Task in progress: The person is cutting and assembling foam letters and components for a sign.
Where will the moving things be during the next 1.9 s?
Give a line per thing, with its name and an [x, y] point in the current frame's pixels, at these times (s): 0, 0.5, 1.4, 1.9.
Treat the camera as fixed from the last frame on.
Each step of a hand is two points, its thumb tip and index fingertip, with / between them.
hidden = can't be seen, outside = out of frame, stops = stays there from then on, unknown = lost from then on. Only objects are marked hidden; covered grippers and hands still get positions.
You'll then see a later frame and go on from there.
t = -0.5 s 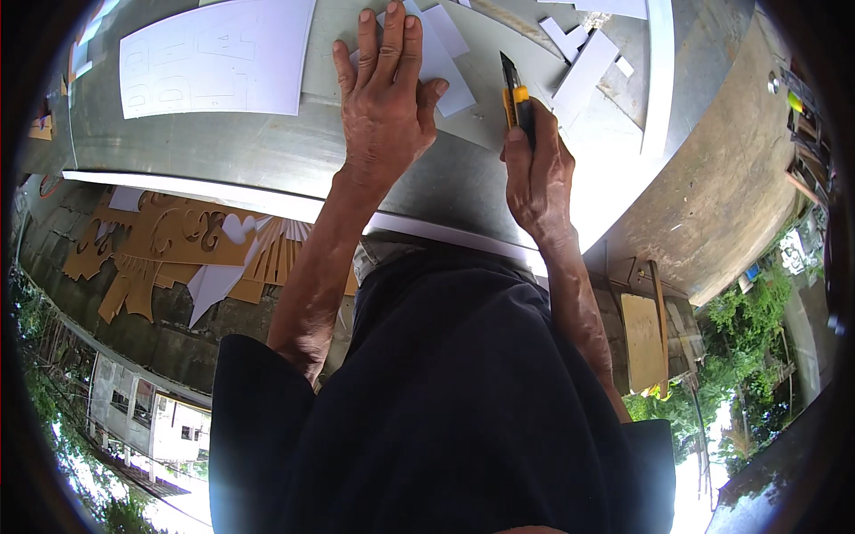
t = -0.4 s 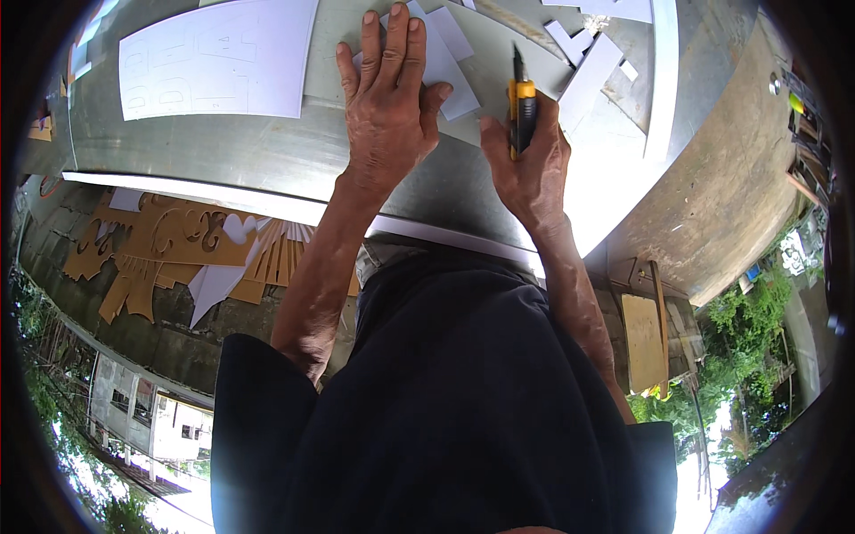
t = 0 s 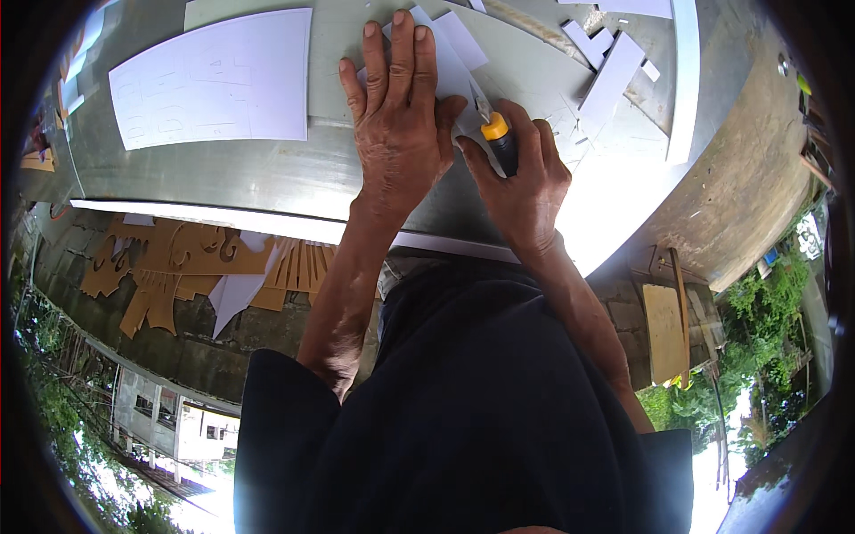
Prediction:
yellow and black utility knife: [496, 129] [487, 125] [490, 78] [482, 78]
right hand: [468, 144]/[504, 108] [466, 145]/[501, 108] [493, 122]/[511, 99] [487, 122]/[506, 97]

